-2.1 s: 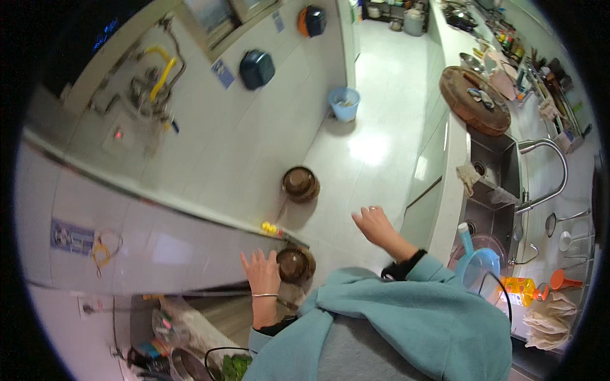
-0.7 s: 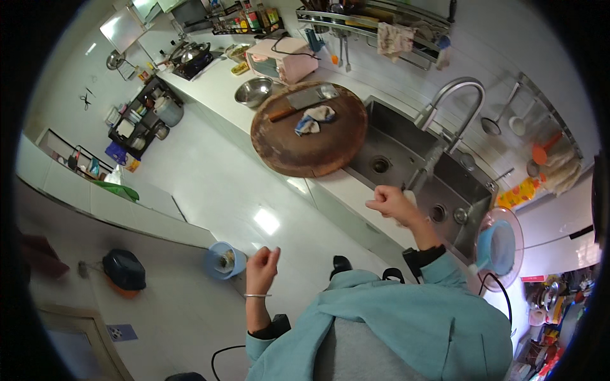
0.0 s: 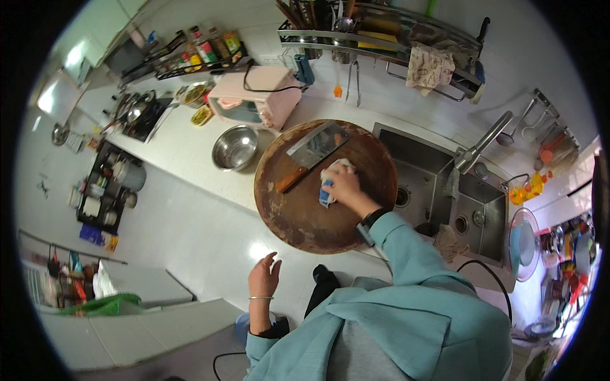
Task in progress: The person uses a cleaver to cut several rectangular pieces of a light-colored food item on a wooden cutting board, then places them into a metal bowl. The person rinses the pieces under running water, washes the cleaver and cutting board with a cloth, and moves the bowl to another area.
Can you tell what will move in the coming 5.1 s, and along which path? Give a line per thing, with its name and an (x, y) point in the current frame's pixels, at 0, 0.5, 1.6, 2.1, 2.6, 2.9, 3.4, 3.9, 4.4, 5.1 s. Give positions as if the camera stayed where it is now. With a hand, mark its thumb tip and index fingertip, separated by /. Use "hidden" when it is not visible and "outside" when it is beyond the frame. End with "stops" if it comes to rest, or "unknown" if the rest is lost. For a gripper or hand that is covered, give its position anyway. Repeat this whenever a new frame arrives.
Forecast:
white and blue cloth: (333, 178) (399, 185) (322, 181) (337, 195) (361, 222) (363, 179) (371, 157) (314, 178) (341, 136) (325, 140)
cleaver with wooden handle: (314, 150) (314, 150) (314, 150) (314, 150) (314, 150) (314, 150) (314, 148) (333, 168) (313, 201) (296, 193)
left hand: (279, 263)/(274, 255) (290, 212)/(290, 209) (286, 184)/(327, 177) (319, 186)/(337, 183) (356, 197)/(366, 190) (363, 201)/(367, 185) (295, 188)/(289, 177) (325, 230)/(318, 221) (310, 259)/(307, 249) (284, 274)/(289, 259)
right hand: (324, 186)/(326, 174) (403, 182)/(401, 178) (342, 177)/(331, 176) (352, 180)/(346, 161) (381, 183)/(360, 171) (363, 205)/(369, 181) (372, 174)/(374, 159) (328, 188)/(325, 178) (347, 139)/(348, 132) (326, 140)/(325, 131)

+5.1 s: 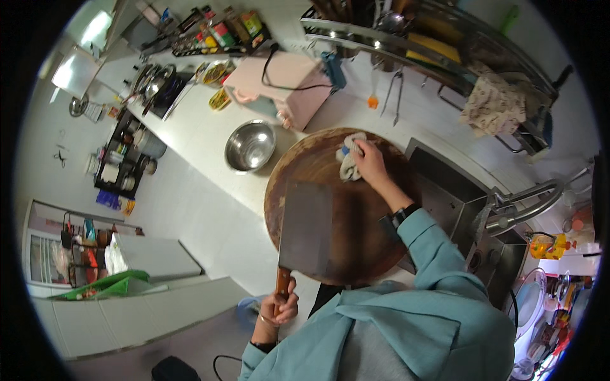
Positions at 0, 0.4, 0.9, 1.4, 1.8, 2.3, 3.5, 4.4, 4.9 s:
white and blue cloth: (350, 158) (289, 242) (290, 220) (386, 216) (325, 252) (389, 157) (334, 152) (484, 254) (557, 187)
cleaver with wooden handle: (304, 231) (278, 215) (255, 206) (275, 202) (298, 191) (313, 240) (345, 221) (370, 225) (375, 239)
left hand: (282, 302)/(290, 288) (270, 286)/(276, 272) (249, 279)/(255, 264) (271, 271)/(273, 257) (287, 264)/(290, 249) (300, 298)/(295, 282) (316, 267)/(315, 250) (364, 234)/(367, 220) (381, 244)/(385, 232)
right hand: (352, 154)/(353, 144) (309, 259)/(298, 254) (295, 203)/(297, 202) (389, 221)/(386, 213) (357, 259)/(348, 252) (395, 151)/(392, 141) (337, 156)/(335, 135) (497, 252)/(502, 240) (567, 171)/(569, 164)

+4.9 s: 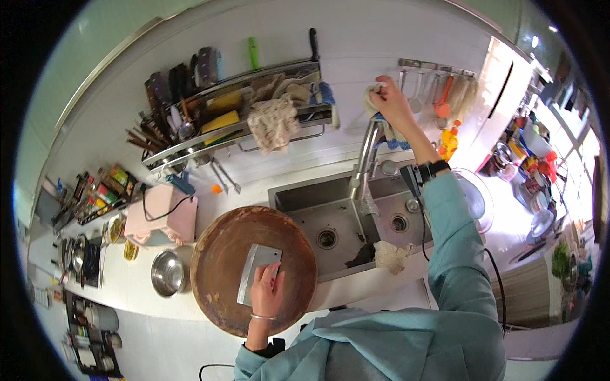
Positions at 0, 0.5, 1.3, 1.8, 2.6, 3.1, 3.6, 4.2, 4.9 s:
cleaver with wooden handle: (258, 271) (244, 289) (210, 319) hidden hidden hidden hidden hidden hidden
left hand: (282, 275)/(278, 265) (259, 308)/(253, 302) outside/(210, 380) outside outside outside outside outside outside
right hand: (375, 96)/(376, 89) (355, 120)/(352, 115) (208, 354)/(203, 352) (153, 335)/(152, 334) (106, 348)/(106, 349) (97, 361)/(98, 363) outside outside outside

